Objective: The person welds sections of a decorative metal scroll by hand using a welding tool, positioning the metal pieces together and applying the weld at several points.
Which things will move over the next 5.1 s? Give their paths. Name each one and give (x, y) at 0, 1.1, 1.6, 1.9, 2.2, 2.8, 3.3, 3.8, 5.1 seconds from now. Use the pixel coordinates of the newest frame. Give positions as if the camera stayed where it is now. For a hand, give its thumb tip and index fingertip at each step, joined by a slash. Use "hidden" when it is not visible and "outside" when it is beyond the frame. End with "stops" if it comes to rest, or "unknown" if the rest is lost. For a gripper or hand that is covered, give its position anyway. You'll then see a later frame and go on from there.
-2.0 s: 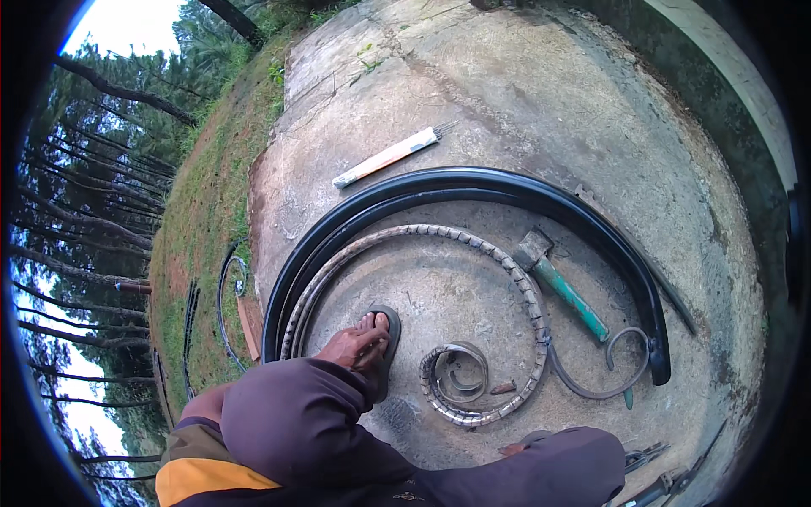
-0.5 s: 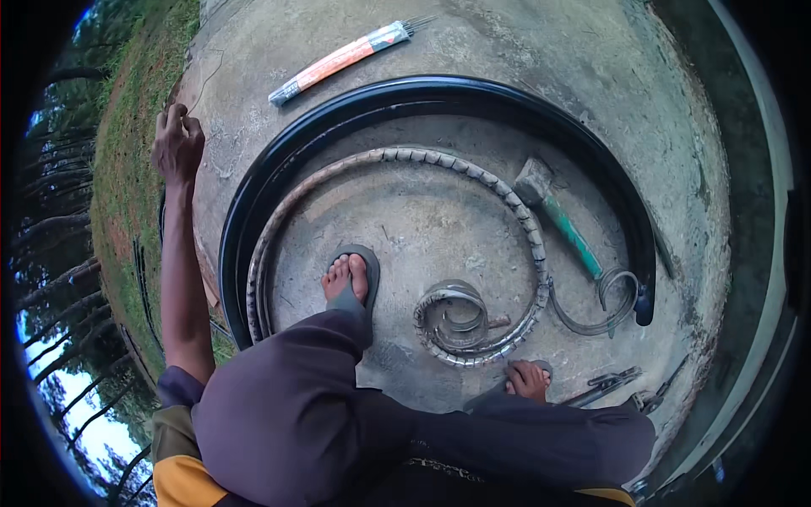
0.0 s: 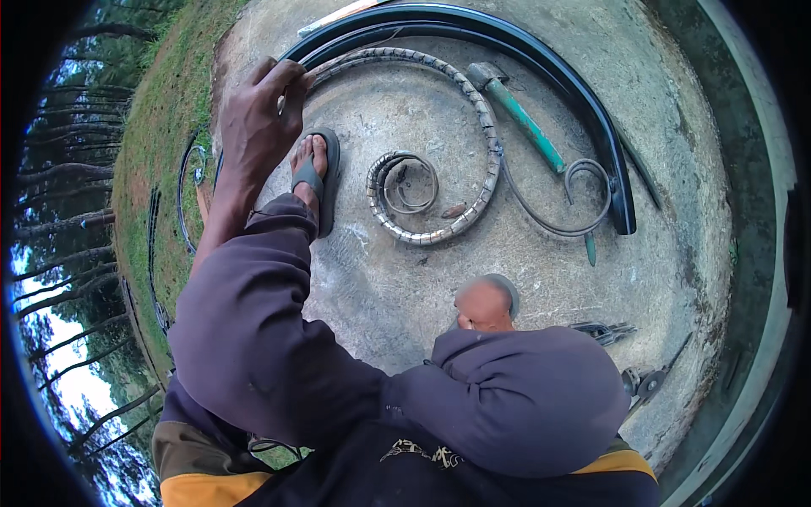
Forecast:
thin bent metal wire: (317, 72) (347, 159) (311, 189) (308, 178) (305, 199) (321, 255) (355, 270) (395, 256) (378, 219)
black welding electrode holder: (596, 333) (596, 333) (574, 351) (578, 297) (557, 262) (472, 249) (477, 284) (510, 255) (513, 238)
left hand: (307, 72)/(300, 69) (332, 174)/(337, 167) (300, 202)/(305, 191) (294, 192)/(297, 182) (296, 208)/(300, 200) (312, 256)/(318, 249) (343, 273)/(346, 268) (385, 261)/(374, 255) (371, 221)/(362, 222)
right hand: (466, 314)/(464, 305) (575, 356)/(588, 363) (588, 348)/(601, 357) (576, 320)/(597, 311) (543, 288)/(565, 277) (493, 301)/(511, 287) (520, 338)/(538, 308) (550, 323)/(576, 275) (531, 310)/(550, 290)

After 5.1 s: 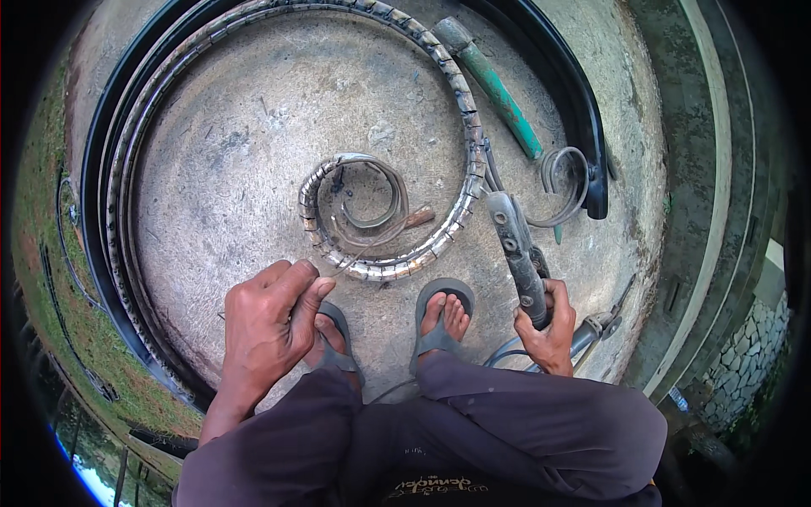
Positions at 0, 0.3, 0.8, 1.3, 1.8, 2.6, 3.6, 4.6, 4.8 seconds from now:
thin bent metal wire: (335, 275) (369, 248) (384, 226) (388, 220) stops
black welding electrode holder: (522, 264) (536, 263) (527, 255) (520, 250) (520, 245) stops
left hand: (327, 283)/(311, 285) (370, 258)/(352, 263) (382, 235)/(366, 244) (385, 224)/(367, 237) stops
right hand: (518, 311)/(536, 288) (525, 307)/(547, 278) (521, 299)/(545, 269) (525, 292)/(547, 260) (527, 287)/(548, 254) (530, 287)/(553, 250) (525, 286)/(548, 255) (530, 291)/(555, 256) (530, 286)/(555, 252)

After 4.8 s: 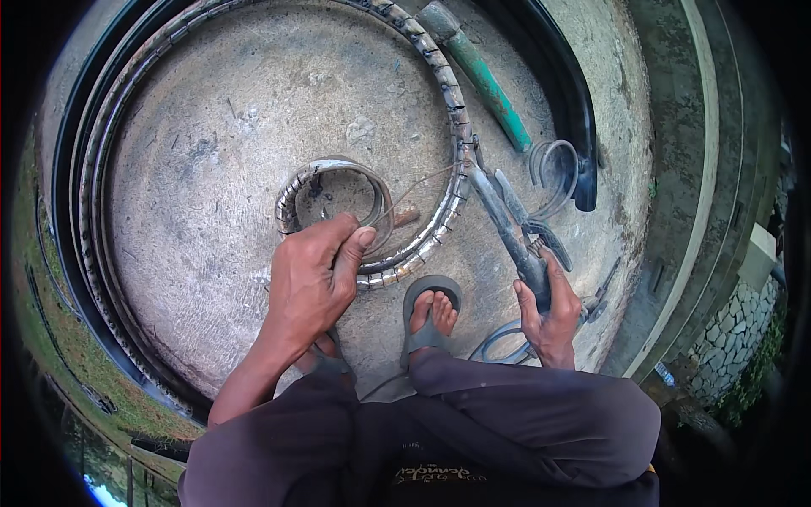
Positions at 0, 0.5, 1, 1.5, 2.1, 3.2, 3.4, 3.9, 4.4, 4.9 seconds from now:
thin bent metal wire: (369, 224) (367, 221) (366, 221) (368, 222) (360, 221) (367, 220) (366, 219) (359, 219) (356, 233) (379, 261)
black welding electrode holder: (513, 241) (507, 238) (506, 239) (504, 237) (512, 241) (505, 240) (505, 240) (512, 244) (499, 249) (499, 248)
left hand: (366, 229)/(347, 247) (366, 226)/(346, 245) (366, 226)/(348, 243) (367, 226)/(346, 243) (354, 229)/(337, 244) (365, 228)/(348, 242) (365, 228)/(348, 241) (358, 224)/(339, 248) (347, 243)/(331, 251) (360, 257)/(344, 264)
right hand: (518, 283)/(544, 249) (515, 282)/(539, 247) (515, 282)/(539, 247) (506, 288)/(523, 257) (513, 284)/(540, 252) (515, 281)/(538, 248) (515, 282)/(537, 247) (511, 287)/(536, 255) (506, 289)/(528, 258) (500, 294)/(519, 260)

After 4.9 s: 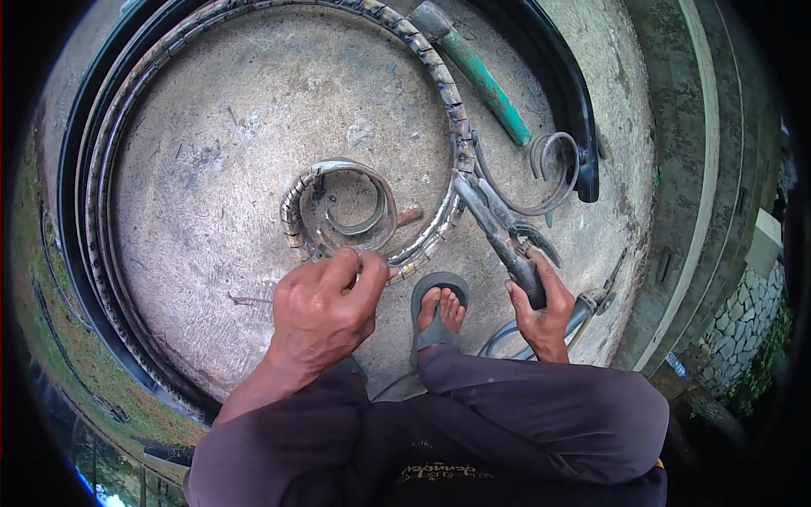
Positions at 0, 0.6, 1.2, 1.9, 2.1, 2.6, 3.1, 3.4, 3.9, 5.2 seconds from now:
thin bent metal wire: (384, 259) (342, 209) (355, 200) (356, 197) (358, 197) (358, 195) (347, 197) (358, 201) (358, 214) (366, 207)
left hand: (365, 256)/(349, 264) (339, 219)/(326, 232) (353, 209)/(343, 219) (356, 209)/(346, 215) (357, 209)/(346, 216) (354, 212)/(349, 213) (344, 206)/(334, 216) (355, 212)/(341, 220) (356, 224)/(345, 229) (364, 219)/(352, 226)
right hand: (508, 288)/(525, 254) (518, 284)/(542, 251) (520, 275)/(541, 240) (519, 275)/(541, 240) (520, 274)/(542, 239) (521, 273)/(542, 238) (524, 274)/(546, 240) (524, 276)/(544, 242) stops

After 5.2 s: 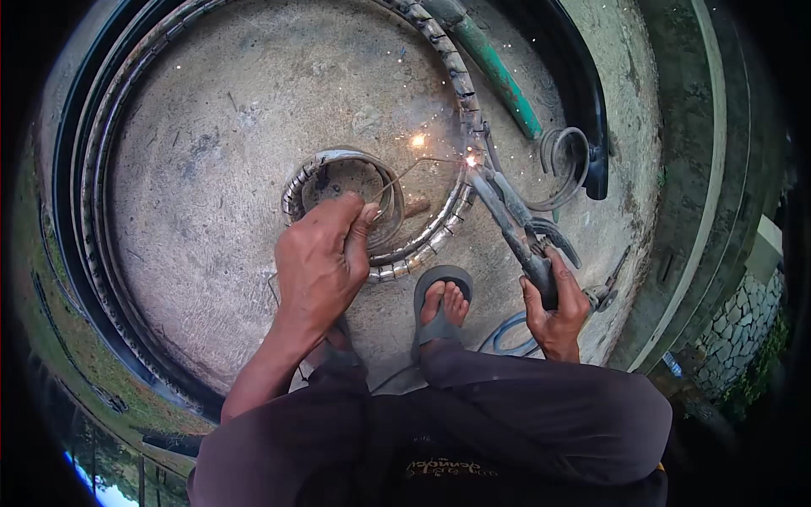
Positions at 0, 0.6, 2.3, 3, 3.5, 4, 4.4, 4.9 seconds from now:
thin bent metal wire: (374, 199) (375, 199) (372, 220) (371, 221) (376, 216) stops
left hand: (371, 212)/(359, 218) (369, 209)/(356, 218) (370, 228)/(358, 233) (369, 230)/(357, 235) (366, 226)/(355, 234) (369, 226)/(357, 232) (366, 225)/(355, 228) (371, 230)/(357, 238)

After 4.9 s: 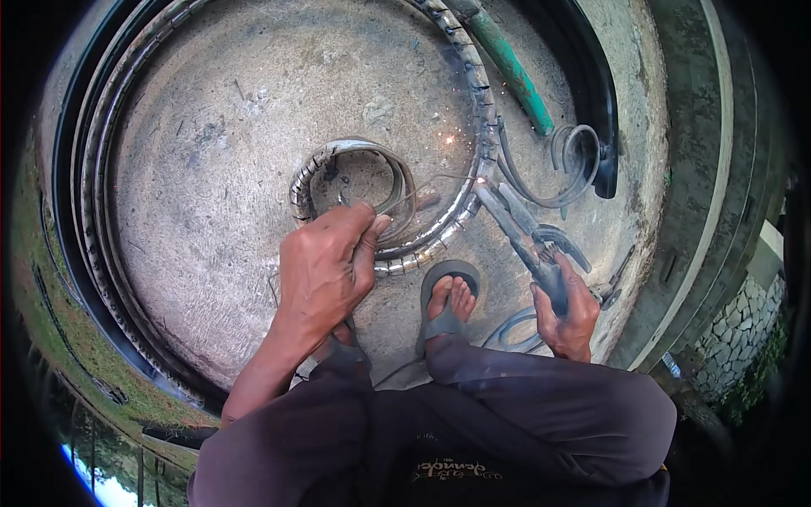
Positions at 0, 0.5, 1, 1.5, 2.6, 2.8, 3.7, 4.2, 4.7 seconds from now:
thin bent metal wire: (384, 212) (387, 213) (288, 165) (238, 179) (212, 176) stops
black welding electrode holder: (526, 246) (524, 247) (548, 236) (571, 243) (558, 288) (564, 303) (552, 257) (552, 257) (532, 261)
orange and white packet of welding rods: hidden hidden hidden outside outside outside (142, 224) (254, 312) (261, 352)
left hand: (380, 224)/(365, 232) (381, 225)/(369, 231) (277, 176)/(270, 184) (204, 158)/(183, 132) unknown
right hand: (538, 286)/(560, 251) (537, 287)/(558, 249) (546, 286)/(579, 244) (558, 274)/(550, 210) (541, 320)/(573, 286) (541, 332)/(568, 299) (529, 290)/(557, 248) (526, 291)/(554, 249) (512, 297)/(542, 246)

